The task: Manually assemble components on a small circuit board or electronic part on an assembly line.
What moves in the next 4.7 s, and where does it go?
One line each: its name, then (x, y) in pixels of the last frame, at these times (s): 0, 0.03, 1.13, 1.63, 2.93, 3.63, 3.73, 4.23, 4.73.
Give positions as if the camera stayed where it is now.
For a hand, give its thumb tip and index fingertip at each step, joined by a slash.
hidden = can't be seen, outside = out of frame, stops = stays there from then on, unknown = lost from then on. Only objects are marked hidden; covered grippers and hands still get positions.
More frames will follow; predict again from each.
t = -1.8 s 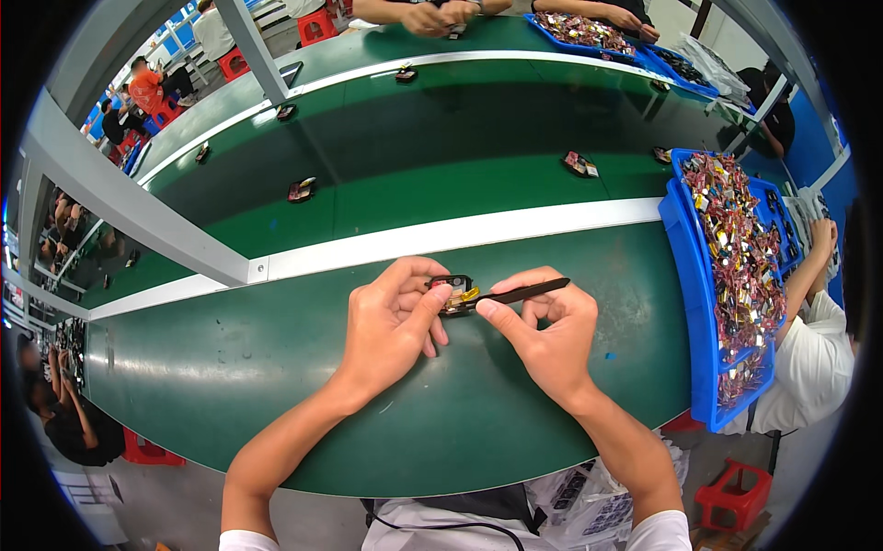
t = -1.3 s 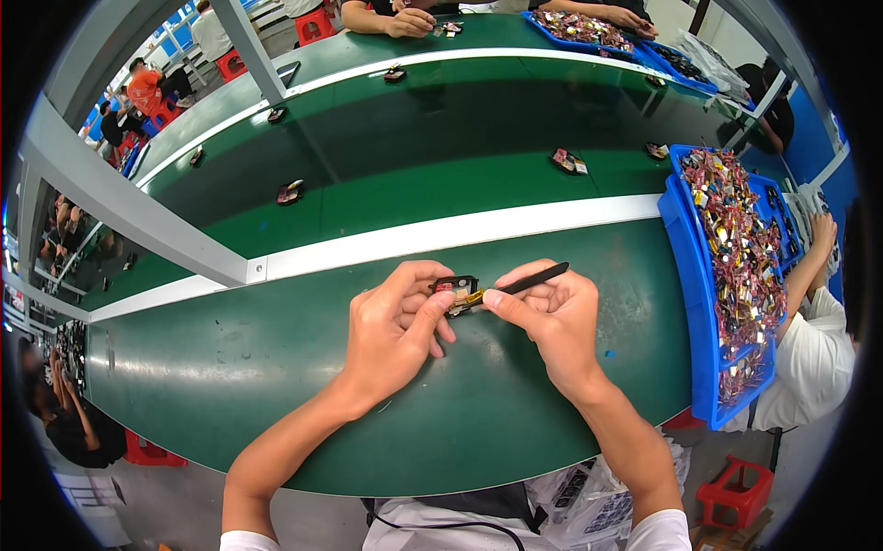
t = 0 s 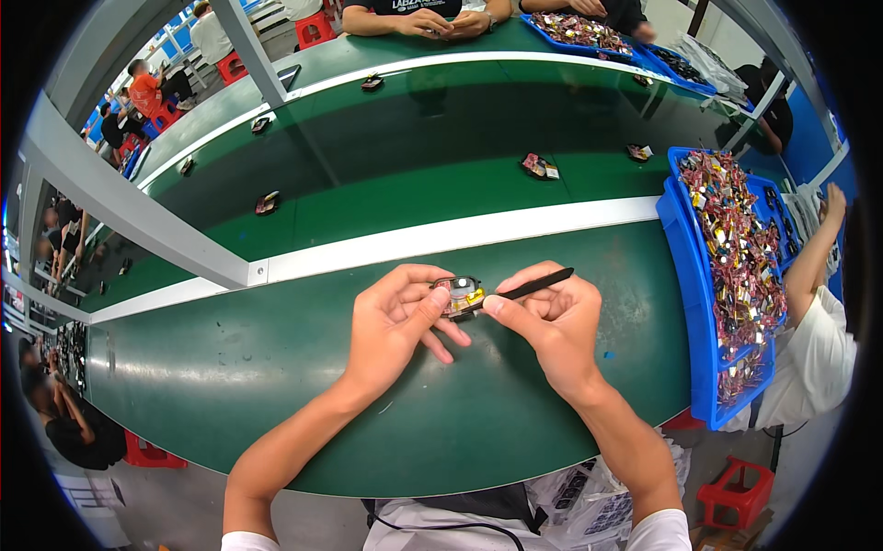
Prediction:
black tweezers: (517, 292) (519, 292) (515, 306) (512, 309) (505, 336) (502, 323) (506, 318) (490, 332) (514, 300)
small black housing with circuit board and battery: (458, 296) (458, 296) (456, 291) (456, 291) (454, 301) (449, 284) (406, 229) (339, 187) (339, 187)
small black housing with circuit board and battery: (539, 167) (539, 167) (539, 167) (539, 167) (539, 167) (539, 167) (539, 167) (437, 180) (436, 210)
left hand: (445, 290)/(451, 277) (446, 290)/(452, 277) (445, 288)/(448, 273) (443, 287)/(448, 272) (452, 300)/(448, 284) (434, 274)/(431, 264) (393, 226)/(391, 220) (416, 160)/(411, 159) (422, 203)/(414, 202)
right hand: (492, 301)/(502, 288) (492, 302)/(502, 288) (490, 310)/(501, 310) (488, 312)/(496, 306) (480, 328)/(478, 330) (479, 317)/(482, 317) (479, 313)/(485, 314) (471, 321)/(477, 320) (483, 309)/(495, 295)

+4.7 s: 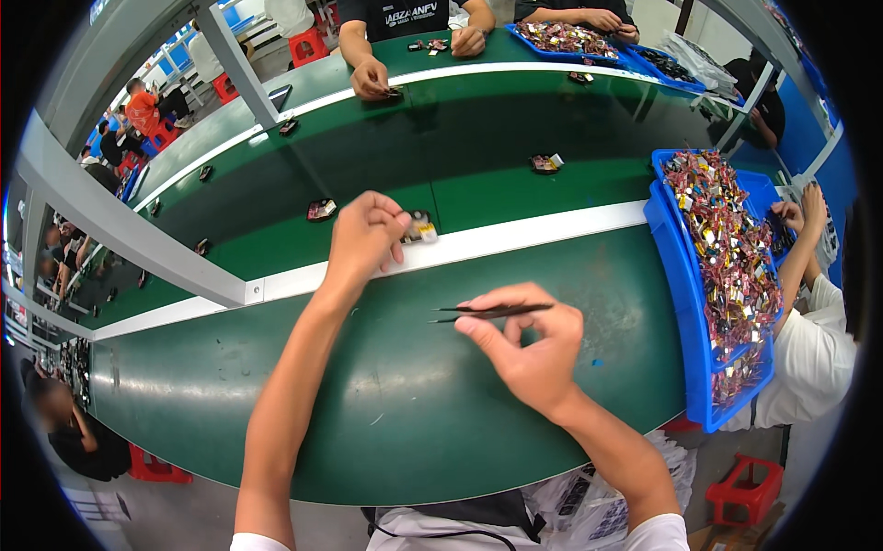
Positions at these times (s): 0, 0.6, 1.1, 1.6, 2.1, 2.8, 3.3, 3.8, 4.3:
black tweezers: (494, 313) (500, 298) (506, 293) (512, 292) (516, 298) (511, 307) (512, 302) (504, 313) (504, 314)
small black housing with circuit board and battery: (417, 227) (435, 289) (439, 290) (442, 294) (442, 303) (439, 297) stops
left hand: (407, 220)/(399, 219) (439, 274)/(425, 279) (442, 283)/(439, 278) (445, 285)/(446, 278) (439, 277)/(449, 285) (438, 278)/(445, 277) (433, 278)/(438, 271) (432, 281)/(438, 272) (436, 289)/(443, 275)
right hand: (464, 322)/(474, 308) (479, 305)/(491, 293) (485, 298)/(498, 286) (487, 299)/(498, 288) (486, 306)/(497, 295) (481, 311)/(493, 305) (482, 310)/(495, 297) (475, 319)/(487, 308) (475, 320)/(488, 312)

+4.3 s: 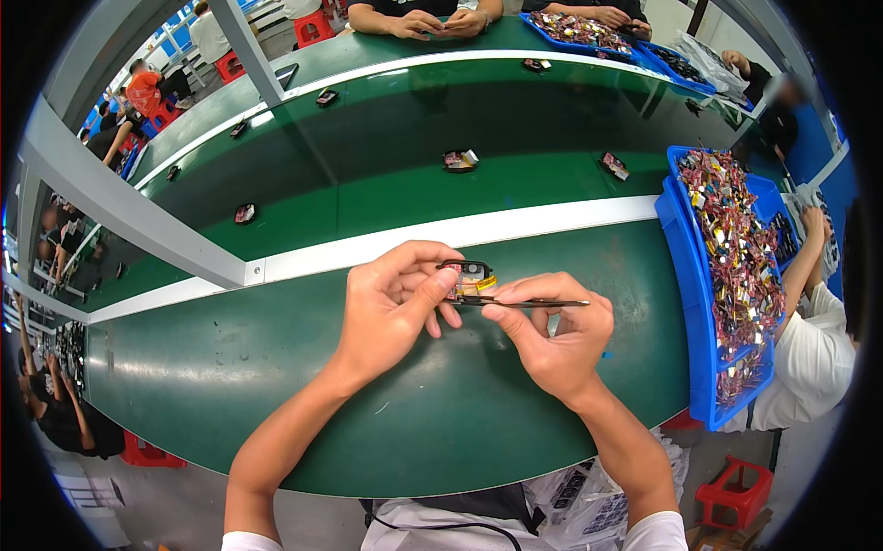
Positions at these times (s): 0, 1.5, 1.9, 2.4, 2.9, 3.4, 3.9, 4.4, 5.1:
black tweezers: (521, 302) (520, 323) (513, 326) (510, 310) (496, 321) (512, 292) (509, 292) (508, 296) (516, 284)
small black housing with circuit board and battery: (468, 281) (483, 279) (478, 285) (312, 183) (284, 190) stops
small black housing with circuit board and battery: (459, 160) (459, 160) (459, 160) (459, 160) (391, 171) (440, 260) (440, 281) (443, 279) (452, 284)
left hand: (452, 273)/(459, 259) (459, 267)/(457, 259) (459, 274)/(456, 267) (291, 181)/(289, 178) (379, 171)/(369, 172) (427, 253)/(425, 249) (433, 278)/(431, 270) (437, 280)/(432, 269) (443, 286)/(439, 271)
right hand: (491, 306)/(505, 299) (500, 312)/(500, 317) (489, 314)/(490, 317) (488, 303)/(496, 299) (472, 314)/(479, 311) (485, 300)/(496, 287) (487, 300)/(498, 286) (486, 302)/(499, 299) (492, 290)/(501, 277)

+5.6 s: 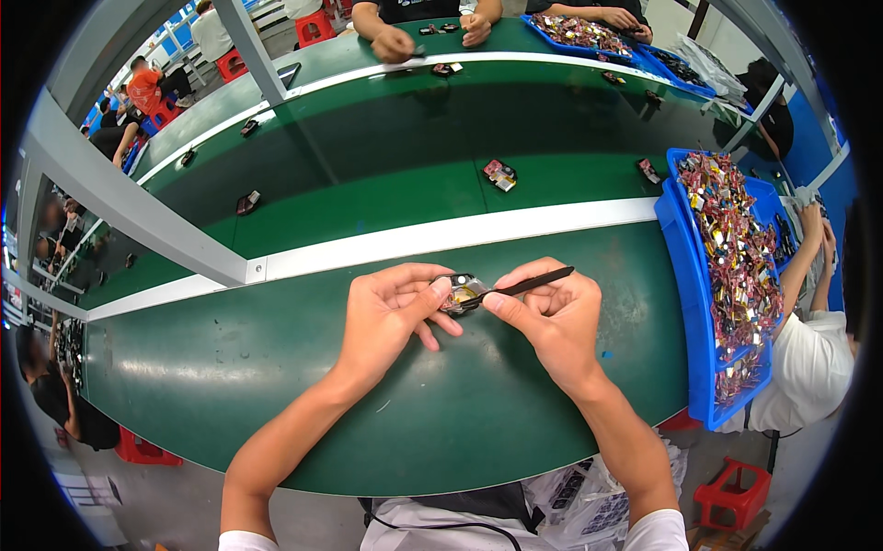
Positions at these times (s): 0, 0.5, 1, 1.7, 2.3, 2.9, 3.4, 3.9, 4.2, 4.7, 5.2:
black tweezers: (516, 288) (524, 298) (522, 301) (521, 304) (516, 313) (512, 326) (513, 328) (501, 325) (497, 329) (495, 327) (514, 300)
small black housing with circuit board and battery: (459, 293) (462, 295) (462, 294) (464, 292) (460, 289) (462, 290) (463, 290) (304, 188) (290, 200) stops
small black housing with circuit board and battery: (499, 174) (499, 174) (499, 174) (499, 174) (499, 174) (499, 174) (499, 174) (499, 174) (398, 190) (386, 194) (413, 227)
left hand: (447, 281)/(453, 277) (447, 280)/(459, 276) (448, 282)/(459, 275) (447, 281)/(459, 273) (446, 279)/(455, 268) (456, 294)/(458, 270) (456, 288)/(457, 273) (298, 186)/(291, 181) (377, 178)/(372, 178) (380, 184)/(380, 184) (401, 219)/(402, 216)
right hand: (491, 297)/(501, 284) (495, 304)/(503, 296) (493, 306)/(501, 300) (491, 311)/(501, 303) (486, 315)/(501, 309) (490, 317)/(492, 320) (488, 318)/(489, 319) (481, 315)/(487, 313) (479, 319)/(482, 319) (477, 319)/(482, 320) (487, 307)/(499, 293)

